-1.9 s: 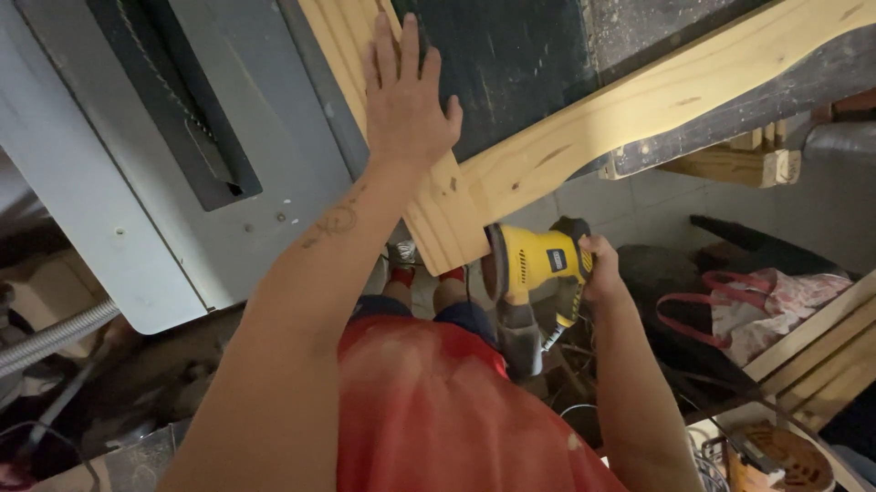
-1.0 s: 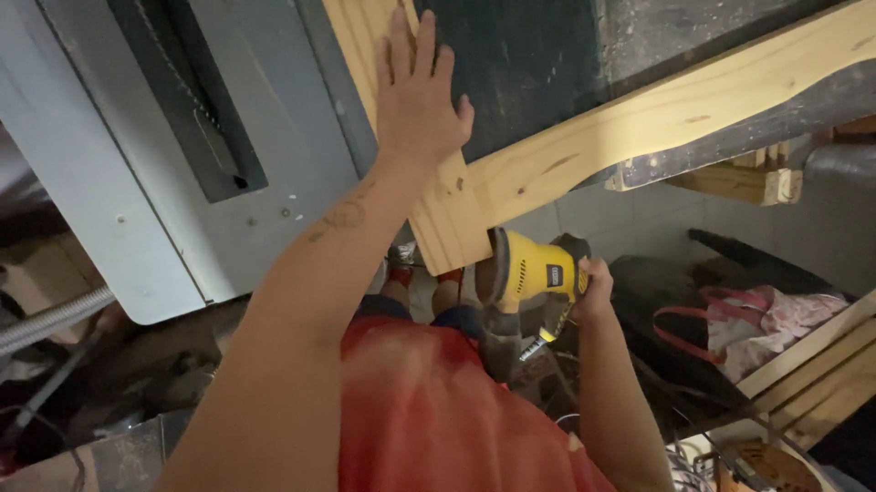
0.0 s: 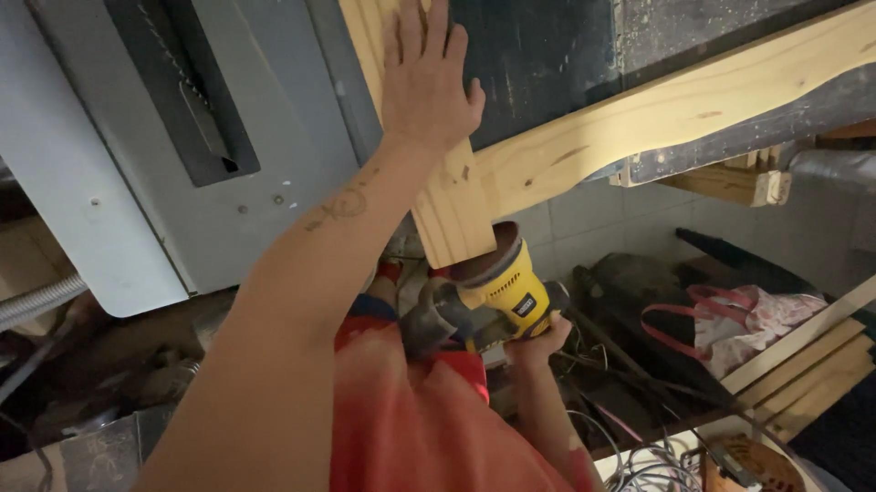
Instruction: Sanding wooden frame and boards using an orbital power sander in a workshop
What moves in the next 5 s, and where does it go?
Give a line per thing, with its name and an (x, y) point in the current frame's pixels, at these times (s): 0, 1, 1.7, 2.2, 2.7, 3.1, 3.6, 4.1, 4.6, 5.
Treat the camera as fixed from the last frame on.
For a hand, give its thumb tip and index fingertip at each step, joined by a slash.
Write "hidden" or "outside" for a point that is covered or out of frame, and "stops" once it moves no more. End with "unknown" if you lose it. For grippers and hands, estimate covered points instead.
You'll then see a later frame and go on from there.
yellow orbital sander: (511, 291) (506, 286) (518, 274) (534, 260) (536, 253) (527, 261) (512, 271) (487, 292) (475, 289) (485, 287)
right hand: (555, 314)/(532, 289) (547, 306)/(518, 287) (561, 277)/(537, 254) (579, 249)/(554, 232) (581, 243)/(553, 230) (571, 259)/(545, 245) (552, 276)/(531, 253) (517, 318)/(504, 307) (507, 321)/(487, 298) (519, 312)/(503, 288)

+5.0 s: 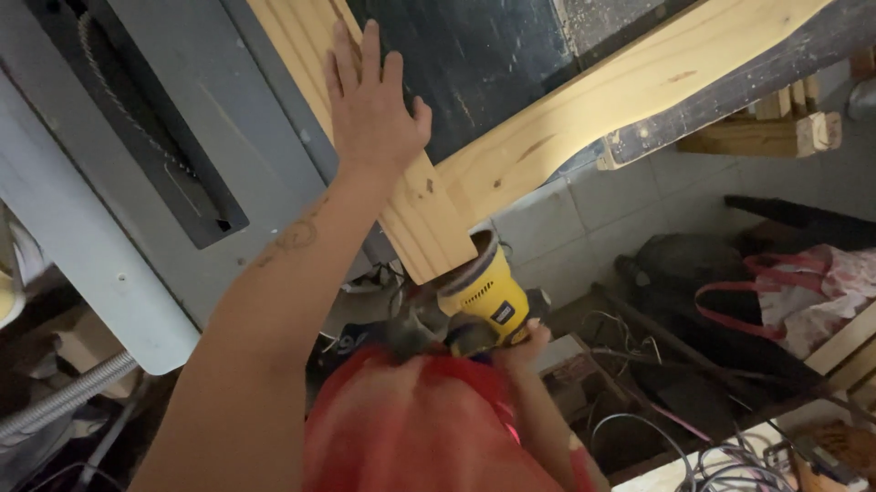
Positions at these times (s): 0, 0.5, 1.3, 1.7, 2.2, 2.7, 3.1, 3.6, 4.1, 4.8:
yellow orbital sander: (490, 298) (530, 268) (525, 255) (521, 260) (507, 287) (492, 290) (490, 289) (586, 302) (738, 194) outside
left hand: (417, 87)/(396, 53) (417, 86)/(396, 52) (417, 89)/(394, 51) (417, 89)/(394, 51) (414, 84)/(394, 49) (417, 81)/(396, 47) (415, 81)/(398, 45) (487, 263)/(462, 261) (762, 321)/(838, 220) (838, 129)/outside
right hand: (529, 319)/(509, 297) (572, 259)/(551, 237) (568, 235)/(545, 224) (564, 251)/(538, 250) (551, 301)/(533, 284) (530, 314)/(506, 297) (527, 303)/(527, 291) (619, 333)/(639, 311) (720, 261)/(786, 195) outside

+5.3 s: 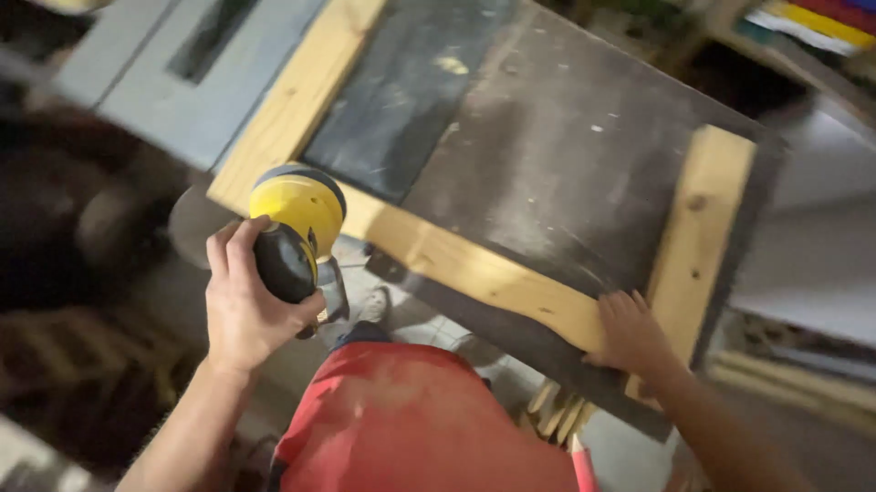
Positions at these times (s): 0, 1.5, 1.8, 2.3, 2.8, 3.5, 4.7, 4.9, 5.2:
yellow orbital sander: (294, 230) (198, 378) (200, 376) (187, 375) (242, 349) (247, 368) (304, 348) (300, 346) (294, 341)
pine wooden frame: (452, 260) (422, 167) (450, 169) (438, 133) (426, 124) (431, 111) (452, 114) stops
left hand: (313, 299)/(263, 218) (235, 433)/(165, 374) (234, 432)/(161, 376) (221, 424)/(156, 368) (272, 402)/(216, 335) (267, 398)/(197, 361) (280, 362)/(264, 325) (279, 363)/(264, 325) (273, 352)/(258, 314)
right hand: (586, 361)/(601, 300) (532, 387)/(524, 319) (516, 403)/(520, 339) (393, 338)/(430, 291) (384, 340)/(375, 306) (339, 285)/(322, 264) (383, 247)/(365, 216) stops

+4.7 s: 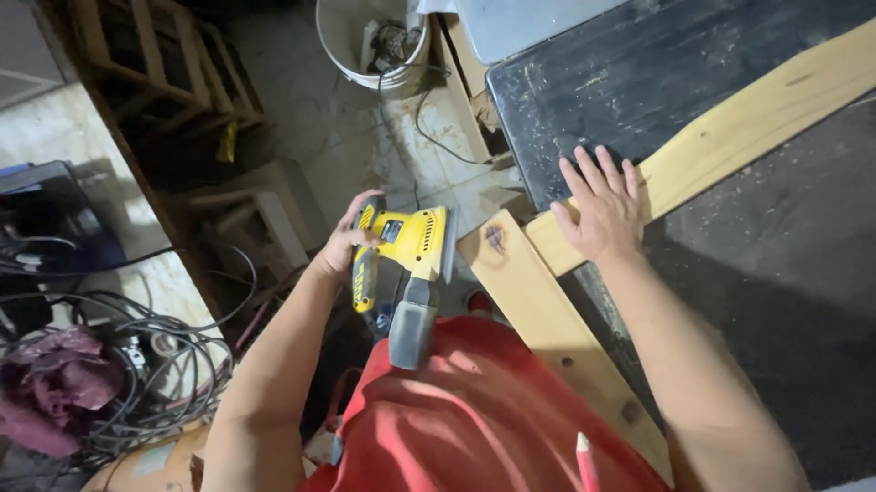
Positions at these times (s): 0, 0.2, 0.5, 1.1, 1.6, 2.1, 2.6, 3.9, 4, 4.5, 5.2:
yellow orbital sander: (408, 243) (405, 240) (406, 234) (417, 216) (426, 215) (406, 245) (419, 282) (419, 238) (416, 245) (432, 284) (425, 241)
left hand: (381, 244)/(382, 191) (380, 244)/(382, 191) (383, 233)/(387, 179) (394, 208)/(418, 157) (405, 205)/(432, 162) (382, 246)/(382, 194) (399, 302)/(375, 260) (400, 234)/(415, 187) (398, 247)/(405, 196) (414, 303)/(391, 263) (400, 234)/(413, 196)
right hand: (553, 205)/(562, 159) (552, 204)/(561, 159) (553, 204)/(563, 160) (553, 204)/(563, 155) (563, 206)/(569, 158) (557, 201)/(582, 183) (555, 201)/(585, 193) stops

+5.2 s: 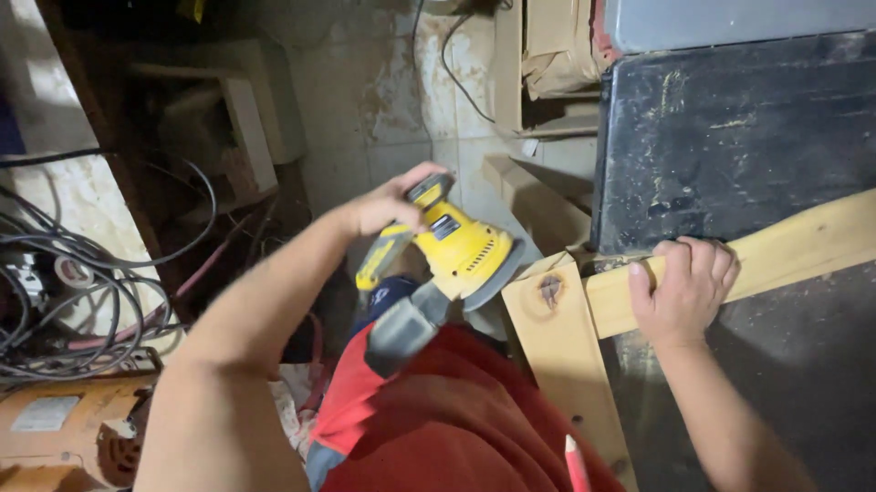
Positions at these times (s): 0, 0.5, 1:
yellow orbital sander: (452, 246) (471, 242) (441, 279)
left hand: (424, 229)/(450, 183) (453, 212)/(492, 178) (412, 269)/(427, 214)

